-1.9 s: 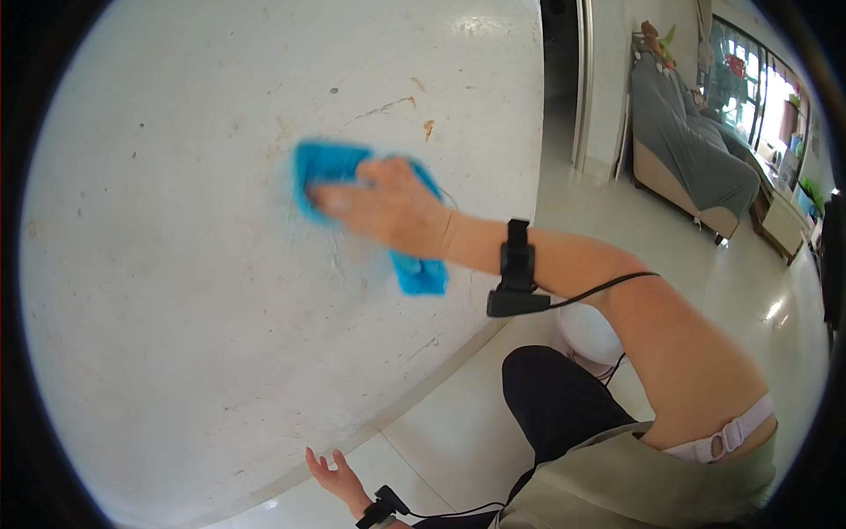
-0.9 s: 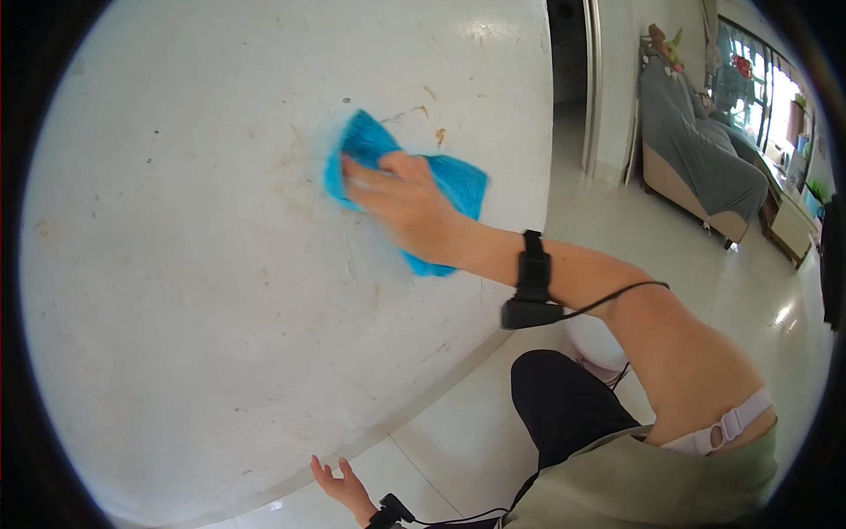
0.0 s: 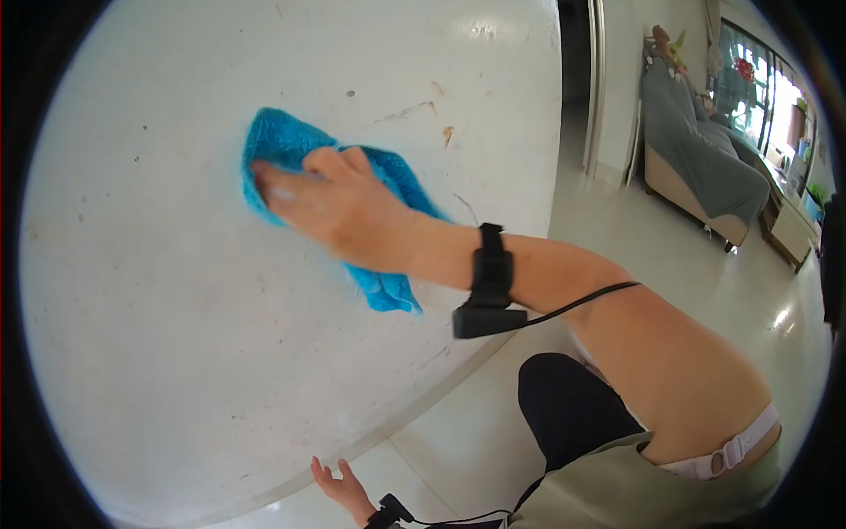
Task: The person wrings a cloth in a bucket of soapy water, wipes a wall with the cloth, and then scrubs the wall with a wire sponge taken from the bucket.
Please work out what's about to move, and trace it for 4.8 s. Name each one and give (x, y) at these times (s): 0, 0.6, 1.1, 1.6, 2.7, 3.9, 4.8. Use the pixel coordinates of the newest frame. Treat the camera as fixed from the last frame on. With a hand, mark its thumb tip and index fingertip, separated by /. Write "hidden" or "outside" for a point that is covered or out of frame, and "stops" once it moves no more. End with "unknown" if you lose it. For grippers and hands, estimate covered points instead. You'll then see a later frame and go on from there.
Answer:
blue cloth: (337, 179) (389, 166) (350, 193) (450, 168) (474, 165) (446, 178) (412, 406)
left hand: (340, 464)/(314, 458) (336, 470)/(310, 463) (340, 468)/(315, 462) (345, 466)/(320, 460) (365, 457)/(337, 454) (415, 451)/(382, 444) (410, 435)/(385, 436)
right hand: (312, 213)/(278, 204) (383, 190)/(349, 183) (326, 223)/(293, 225) (426, 181)/(403, 164) (475, 175)/(451, 141) (430, 200)/(417, 172) (401, 402)/(387, 398)

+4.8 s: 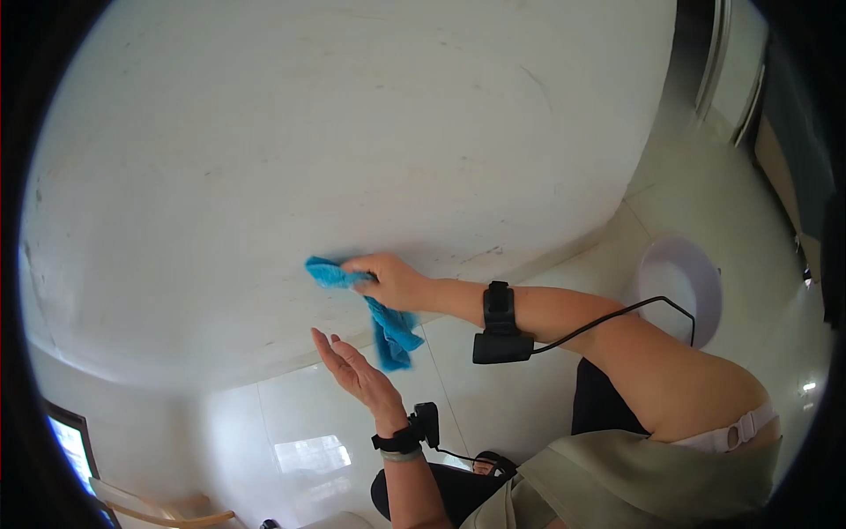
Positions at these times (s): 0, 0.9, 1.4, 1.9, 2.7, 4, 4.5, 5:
blue cloth: (370, 302) (278, 193) (229, 260) (289, 170) (87, 146) (248, 296) stops
left hand: (344, 344)/(320, 332) (334, 180)/(294, 155) (192, 252)/(175, 287) (293, 156)/(313, 103) unknown
right hand: (356, 291)/(339, 280) (482, 39)/(487, 24) (536, 88)/(558, 70) (565, 99)/(586, 88) (563, 132)/(574, 133) (582, 106)/(588, 107) (584, 104)/(591, 107) (587, 101)/(593, 106)

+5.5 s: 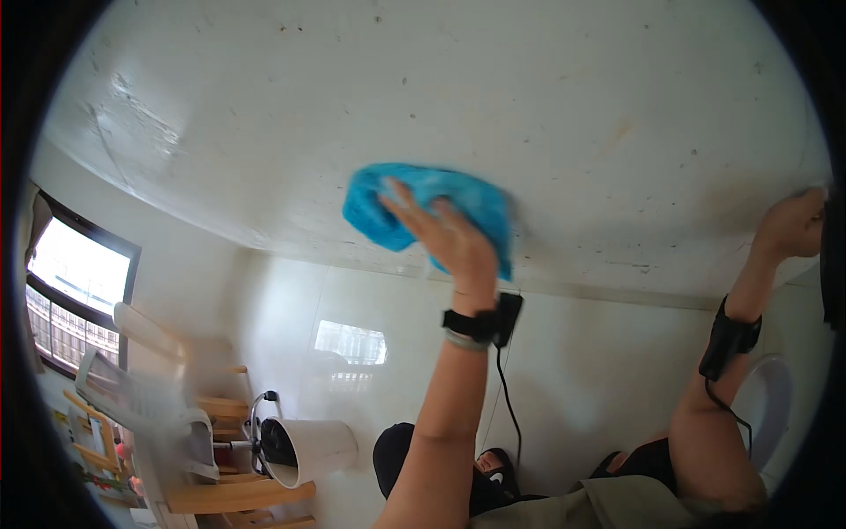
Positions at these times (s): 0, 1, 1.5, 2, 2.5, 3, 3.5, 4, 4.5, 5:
blue cloth: (430, 205) (477, 179) (478, 187) (435, 116) (478, 161) (423, 79) (472, 133) (436, 79) (395, 140) (344, 80)
left hand: (433, 199)/(383, 180) (482, 180)/(428, 139) (474, 184)/(435, 141) (448, 125)/(398, 73) (453, 155)/(412, 99) (417, 77)/(357, 23) (439, 122)/(400, 52) (437, 80)/(384, 10) (364, 108)/(309, 62) (340, 75)/(279, 34)

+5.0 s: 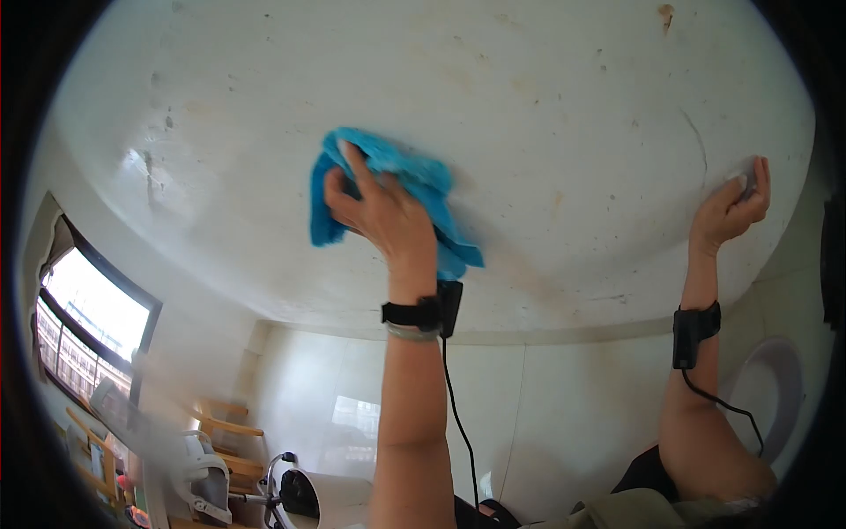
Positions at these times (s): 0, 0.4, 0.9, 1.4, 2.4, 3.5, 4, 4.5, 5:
blue cloth: (393, 185) (407, 200) (376, 224) (362, 223) (351, 232) (469, 295) (435, 298) (399, 288) (418, 286)
left hand: (389, 182)/(352, 152) (404, 198)/(373, 162) (373, 209)/(337, 195) (341, 208)/(310, 200) (335, 221)/(302, 202) (468, 287)/(436, 279) (416, 290)/(393, 280) (386, 281)/(364, 267) (405, 285)/(379, 265)

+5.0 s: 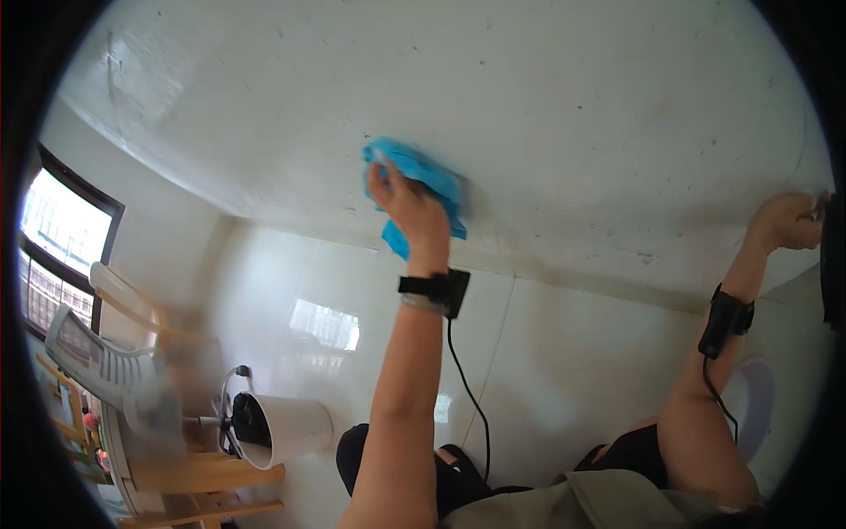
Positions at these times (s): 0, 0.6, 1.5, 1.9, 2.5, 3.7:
blue cloth: (419, 183) (417, 181) (490, 227) (470, 230) (487, 233) (503, 263)
left hand: (402, 179)/(373, 149) (402, 169)/(365, 142) (452, 208)/(448, 208) (441, 210)/(438, 214) (456, 216)/(455, 218) (485, 270)/(471, 256)

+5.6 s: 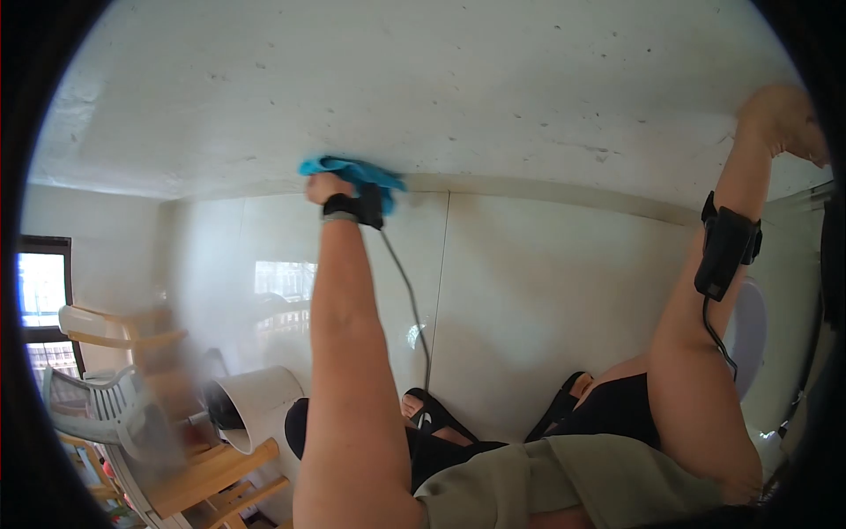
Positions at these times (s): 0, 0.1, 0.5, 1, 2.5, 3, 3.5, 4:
blue cloth: (354, 176) (318, 166) (384, 162) (423, 172) hidden (506, 232) (698, 160) (676, 131)
left hand: (337, 178)/(329, 177) (299, 159)/(299, 159) (361, 175)/(350, 171) (374, 158)/(367, 158) unknown

